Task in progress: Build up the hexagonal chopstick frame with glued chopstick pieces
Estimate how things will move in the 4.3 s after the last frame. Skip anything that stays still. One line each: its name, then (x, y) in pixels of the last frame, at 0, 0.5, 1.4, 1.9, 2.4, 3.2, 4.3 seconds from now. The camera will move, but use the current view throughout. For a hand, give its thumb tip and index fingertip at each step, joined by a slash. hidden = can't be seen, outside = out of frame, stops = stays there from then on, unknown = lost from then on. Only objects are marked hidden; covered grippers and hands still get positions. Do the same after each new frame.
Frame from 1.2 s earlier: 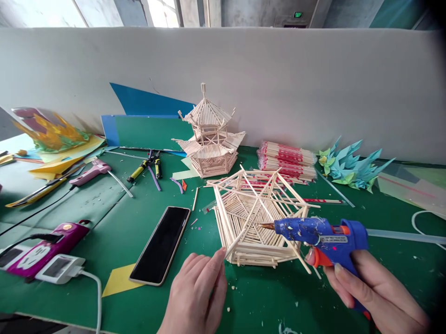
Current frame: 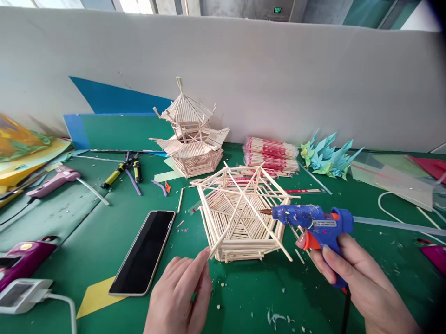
blue hot glue gun: (321, 225) (323, 227) (292, 230) (288, 230) (292, 229) (302, 227) hidden
short wooden chopstick piece: (218, 244) (219, 243) (218, 243) (218, 244) (218, 244) (216, 244) (195, 241)
left hand: (205, 270)/(213, 252) (205, 270)/(214, 251) (206, 272)/(214, 258) (208, 267)/(216, 257) (206, 268)/(214, 256) (203, 270)/(212, 256) (186, 262)/(189, 257)
right hand: (322, 247)/(308, 236) (325, 248)/(313, 244) (300, 255)/(302, 263) (298, 256)/(290, 250) (301, 254)/(298, 255) (308, 246)/(305, 252) unknown

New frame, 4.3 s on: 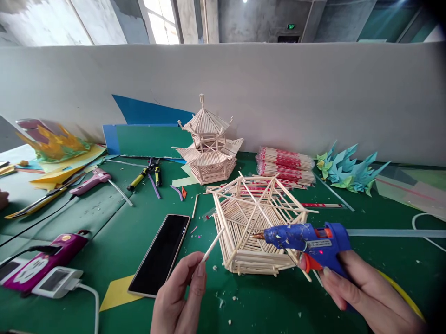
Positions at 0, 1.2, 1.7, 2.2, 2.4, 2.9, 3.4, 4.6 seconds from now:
blue hot glue gun: hidden (300, 242) (300, 242) (300, 243) (299, 242) (305, 235) (330, 225) (347, 235)
short wooden chopstick piece: (212, 247) (224, 254) (227, 253) (228, 252) (227, 252) (222, 248) (206, 235) (204, 230)
left hand: (204, 267)/(206, 262) (222, 264)/(227, 266) (223, 264)/(229, 266) (224, 265)/(229, 267) (223, 265)/(229, 267) (218, 260)/(224, 264) (206, 251)/(207, 249) (207, 246)/(209, 246)

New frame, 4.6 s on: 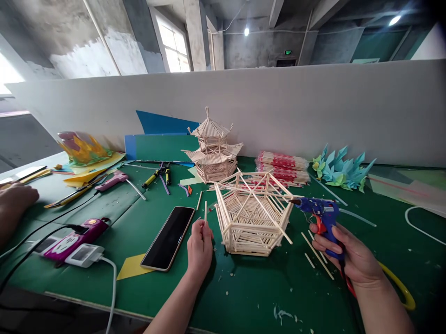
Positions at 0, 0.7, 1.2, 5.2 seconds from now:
short wooden chopstick piece: (206, 212) (206, 214) (201, 214) (219, 218)
left hand: (208, 225)/(209, 227) (207, 225)/(209, 227) (203, 225)/(205, 227) (215, 230)/(215, 231)

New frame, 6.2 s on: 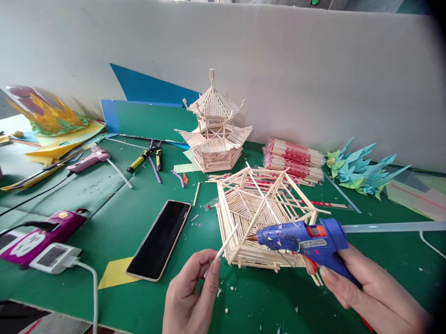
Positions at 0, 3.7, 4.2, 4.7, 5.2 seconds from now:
blue hot glue gun: (311, 242) hidden hidden hidden (327, 234)
short wooden chopstick piece: (226, 241) (224, 243) (225, 243) (235, 245) (241, 245)
left hand: (222, 263)/(220, 260) (215, 265)/(217, 260) (216, 267)/(218, 257) (220, 274)/(228, 261) (226, 273)/(236, 260)

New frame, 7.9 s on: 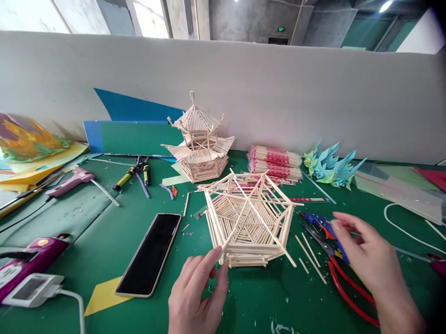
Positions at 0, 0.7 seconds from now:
right hand: (334, 224)/(334, 219) (239, 229)/(232, 237)

